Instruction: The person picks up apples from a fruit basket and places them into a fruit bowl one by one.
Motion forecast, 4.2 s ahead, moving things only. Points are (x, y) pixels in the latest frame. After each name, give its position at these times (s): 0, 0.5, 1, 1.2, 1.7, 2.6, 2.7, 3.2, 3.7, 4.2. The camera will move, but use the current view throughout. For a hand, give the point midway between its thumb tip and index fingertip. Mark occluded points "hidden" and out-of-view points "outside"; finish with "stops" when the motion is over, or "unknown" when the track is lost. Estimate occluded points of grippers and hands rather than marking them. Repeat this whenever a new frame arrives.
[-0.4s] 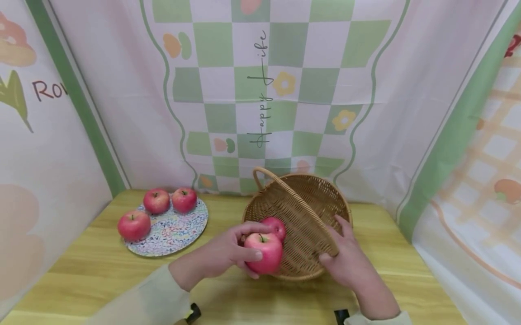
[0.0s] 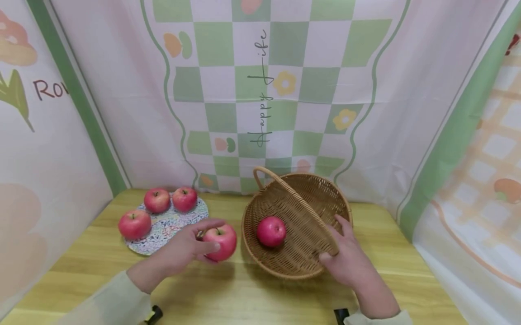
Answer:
red apple: (220, 242) (183, 231) (182, 225) (185, 224) (192, 220) (194, 215) stops
left hand: (234, 234) (198, 222) (195, 216) (197, 215) (204, 211) (207, 207) (207, 207) (207, 206) (201, 204) (210, 197)

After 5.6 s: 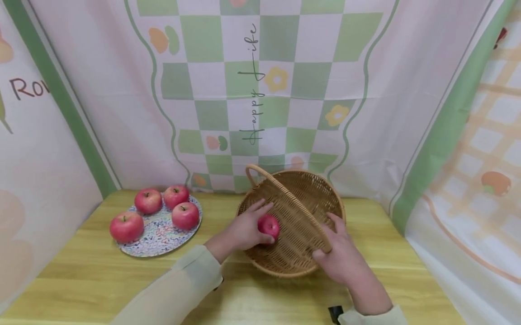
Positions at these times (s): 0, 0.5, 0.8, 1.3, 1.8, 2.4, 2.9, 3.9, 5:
red apple: (267, 228) (271, 237) (272, 239) (272, 238) (272, 233) (273, 241) (272, 237) (275, 239) (266, 238)
left hand: (285, 221) (288, 231) (290, 235) (290, 239) (290, 232) (291, 241) (288, 239) (288, 240) (277, 231)

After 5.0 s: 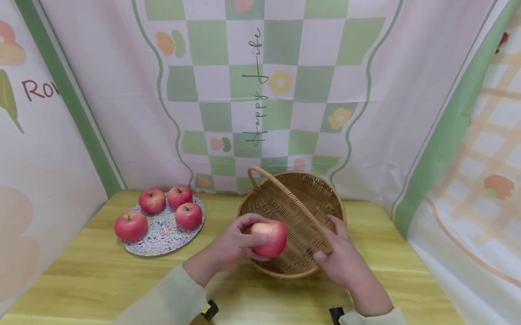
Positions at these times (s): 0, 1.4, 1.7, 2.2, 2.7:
red apple: (269, 238) (161, 236) stops
wicker basket with handle: (292, 225) (292, 225) (292, 223) (292, 223) (308, 219)
left hand: (279, 232) (177, 231) (175, 233) (173, 233) (165, 228)
right hand: (326, 236) (326, 235) (327, 236) (328, 236) (350, 230)

